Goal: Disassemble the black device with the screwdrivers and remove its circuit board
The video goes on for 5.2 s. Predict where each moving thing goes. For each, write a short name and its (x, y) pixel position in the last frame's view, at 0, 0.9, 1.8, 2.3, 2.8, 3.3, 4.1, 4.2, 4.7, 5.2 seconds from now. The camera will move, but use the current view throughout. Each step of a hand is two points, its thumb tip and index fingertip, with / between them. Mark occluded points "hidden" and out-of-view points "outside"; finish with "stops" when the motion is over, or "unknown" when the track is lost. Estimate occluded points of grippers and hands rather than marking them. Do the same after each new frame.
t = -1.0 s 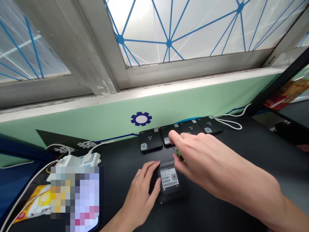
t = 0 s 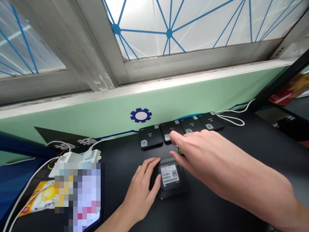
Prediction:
green and black screwdriver: (181, 151) (182, 155) (179, 158) (173, 163) (176, 160) (182, 161) (183, 157) (183, 157) (183, 160) (175, 157)
left hand: (158, 174)/(161, 160) (157, 174)/(161, 160) (160, 176)/(161, 164) (158, 174)/(162, 169) (150, 166)/(154, 166) (150, 165)/(154, 164) (142, 159)/(145, 160) (142, 159)/(145, 159) (148, 167)/(153, 163) (163, 191)/(162, 160)
right hand: (183, 156)/(180, 154) (186, 155)/(177, 156) (177, 162)/(183, 169) (177, 165)/(179, 175) (174, 164)/(180, 172) (178, 162)/(189, 172) (176, 157)/(188, 166) (177, 157)/(188, 166) (178, 159)/(188, 168) (175, 158)/(181, 164)

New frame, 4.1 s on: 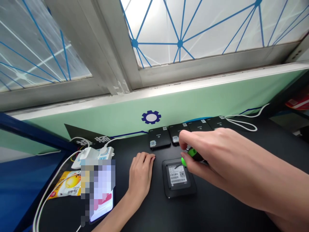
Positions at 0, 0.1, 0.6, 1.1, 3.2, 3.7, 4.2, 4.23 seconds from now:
black device with white label: (178, 177) (178, 177) (178, 177) (179, 176) hidden hidden (171, 172) (171, 173)
green and black screwdriver: (192, 154) (192, 154) (192, 157) (184, 155) hidden hidden (182, 201) (189, 205)
left hand: (151, 158)/(154, 159) (151, 157)/(154, 158) (157, 165)/(162, 162) (171, 189)/(170, 159) unknown
right hand: (185, 155)/(197, 162) (186, 154)/(197, 162) (187, 156)/(197, 165) (184, 156)/(190, 162) (157, 189)/(166, 189) (157, 192)/(169, 192) (180, 197)/(183, 199) (185, 197)/(186, 200)

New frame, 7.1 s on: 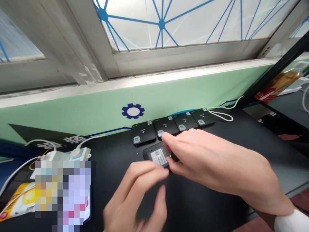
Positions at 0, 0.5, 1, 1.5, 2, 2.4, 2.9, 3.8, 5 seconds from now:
left hand: (156, 185)/(165, 170) (157, 176)/(161, 156) (155, 174)/(159, 156) (153, 174)/(159, 156) stops
right hand: (171, 158)/(170, 154) (171, 162)/(171, 158) (172, 160)/(164, 156) (169, 159)/(165, 152) (168, 162)/(162, 151) (167, 157)/(163, 144) (168, 158)/(168, 154) (172, 161)/(167, 153) (169, 157)/(161, 145)

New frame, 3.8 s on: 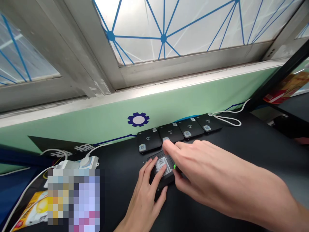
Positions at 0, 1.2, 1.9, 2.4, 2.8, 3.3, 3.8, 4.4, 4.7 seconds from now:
right hand: (180, 173)/(174, 164) (177, 168)/(168, 156) (180, 172)/(169, 155) (183, 175)/(168, 160) (181, 172)/(171, 162) (182, 174)/(174, 166) (174, 173)/(168, 161) (176, 171)/(173, 166) (179, 171)/(171, 161)

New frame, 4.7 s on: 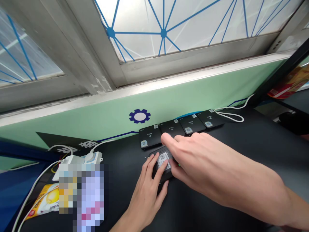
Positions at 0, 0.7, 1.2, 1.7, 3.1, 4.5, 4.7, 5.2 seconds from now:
right hand: (179, 164)/(171, 154) (174, 166)/(173, 164) (179, 165)/(177, 167) (179, 166)/(174, 164) (180, 164)/(168, 156) (183, 161)/(176, 158) (184, 164)/(168, 149) (187, 161)/(167, 146)

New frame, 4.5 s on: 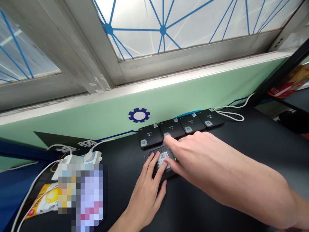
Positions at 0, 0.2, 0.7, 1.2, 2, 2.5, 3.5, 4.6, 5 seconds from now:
right hand: (183, 161)/(176, 158) (184, 163)/(167, 149) (187, 161)/(167, 145) (188, 160)/(173, 151) (189, 160)/(175, 152) (184, 161)/(171, 150) (188, 160)/(170, 152) (188, 160)/(170, 148) (188, 160)/(175, 153)

